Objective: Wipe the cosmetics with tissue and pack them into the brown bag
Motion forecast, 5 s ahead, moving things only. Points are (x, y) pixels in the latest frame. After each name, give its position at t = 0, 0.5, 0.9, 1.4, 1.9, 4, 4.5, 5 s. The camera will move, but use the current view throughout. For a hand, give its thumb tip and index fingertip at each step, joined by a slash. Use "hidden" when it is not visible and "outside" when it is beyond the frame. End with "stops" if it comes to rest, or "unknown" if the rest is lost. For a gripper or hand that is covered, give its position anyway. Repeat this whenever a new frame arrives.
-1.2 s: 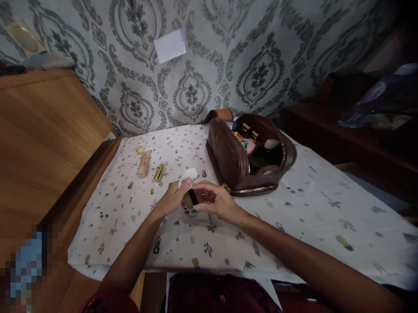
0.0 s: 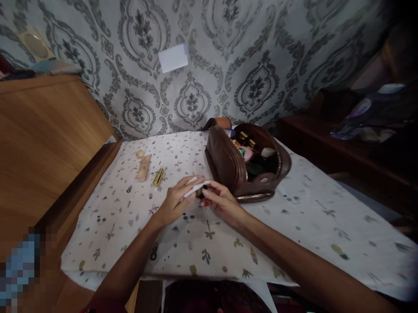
white tissue: (195, 188) (187, 183) (186, 185) (190, 186) (196, 185) (247, 172) (243, 173) (240, 173)
olive jar with black lid: (202, 191) (196, 189) (195, 190) (201, 187) (200, 192) (287, 147) (261, 161) (254, 165)
brown leather cosmetics bag: (247, 163) (247, 163) (247, 163) (247, 163) (247, 163) (255, 152) (255, 150) (254, 155)
left hand: (195, 193)/(206, 180) (197, 189)/(194, 189) (200, 195)/(196, 184) (200, 193)/(198, 181) (191, 187)/(198, 175) (241, 174)/(251, 165) (237, 173)/(250, 164) (237, 174)/(246, 166)
right hand: (202, 192)/(199, 185) (198, 197)/(200, 184) (203, 190)/(203, 184) (200, 191)/(198, 182) (202, 189)/(195, 188) (284, 157)/(285, 138) (260, 169)/(259, 163) (259, 171)/(253, 169)

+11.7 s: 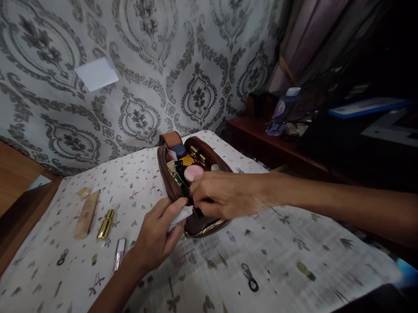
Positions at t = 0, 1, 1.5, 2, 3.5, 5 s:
white tissue: (182, 216) (168, 206) (157, 179) (161, 185) (48, 272) (138, 244)
wide cream jar with yellow lid: hidden hidden (153, 240) (153, 240) (153, 240) (149, 260)
green bottle: (178, 178) (188, 175) (188, 176) (185, 169) hidden hidden
left hand: (179, 217)/(188, 201) (173, 203)/(176, 184) (163, 182)/(164, 166) (165, 185)/(168, 172) (46, 262)/(60, 253) (144, 246)/(147, 251)
right hand: (198, 207)/(210, 214) (183, 184)/(183, 177) (186, 187)/(182, 180) (188, 174)/(180, 165) (156, 284)/(153, 275) (148, 270)/(141, 237)

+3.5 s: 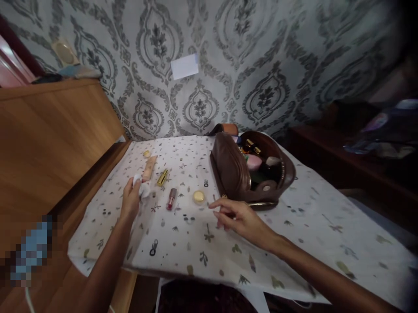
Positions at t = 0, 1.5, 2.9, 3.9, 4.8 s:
white tissue: (140, 185) (196, 190) hidden (245, 174) (244, 174)
wide cream jar with yellow lid: (199, 198) (197, 207) (202, 203) (262, 173) hidden
left hand: (143, 178)/(145, 179) (201, 193)/(201, 198) unknown
right hand: (215, 211)/(209, 209) (198, 210)/(195, 189) (205, 210)/(202, 195) (266, 177)/(262, 167) (253, 183)/(252, 183)

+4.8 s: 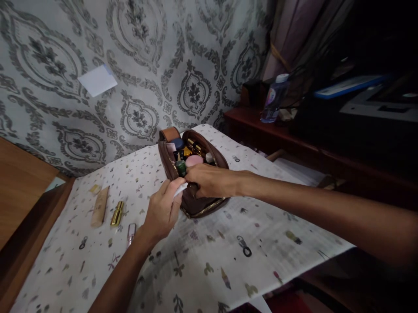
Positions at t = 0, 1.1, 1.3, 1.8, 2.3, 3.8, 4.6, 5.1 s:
white tissue: (181, 189) (112, 216) (86, 208) (88, 198) (90, 190) (143, 239) (155, 229) (141, 245)
small cream jar with yellow lid: (95, 190) (95, 190) (95, 190) hidden hidden (164, 220) hidden hidden
left hand: (180, 192)/(185, 180) (114, 217)/(119, 204) (87, 209)/(90, 201) (99, 187)/(94, 186) (93, 186)/(92, 181) (139, 217)/(147, 222) (160, 229)/(156, 216) (125, 240)/(146, 221)
right hand: (196, 191)/(194, 193) (211, 193)/(201, 180) (197, 226)/(186, 221) (149, 253)/(144, 261) (147, 239)/(146, 236) (143, 236)/(150, 229) (149, 228)/(150, 223) unknown

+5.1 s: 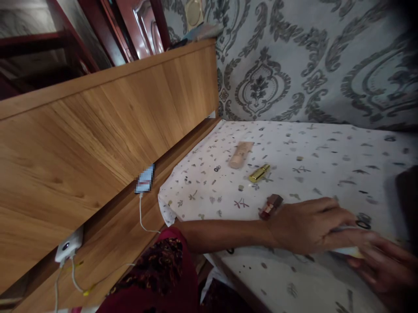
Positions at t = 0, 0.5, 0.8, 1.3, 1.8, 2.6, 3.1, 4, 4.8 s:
white tissue: (346, 248) (323, 232) (327, 233) (327, 236) (329, 236) hidden hidden hidden hidden
small cream jar with yellow lid: hidden (350, 247) (374, 247) (383, 255) (417, 261) hidden hidden hidden hidden
left hand: (368, 232)/(353, 226) (351, 215)/(333, 227) (348, 215)/(346, 221) (360, 222)/(348, 227) (368, 238)/(356, 233) unknown

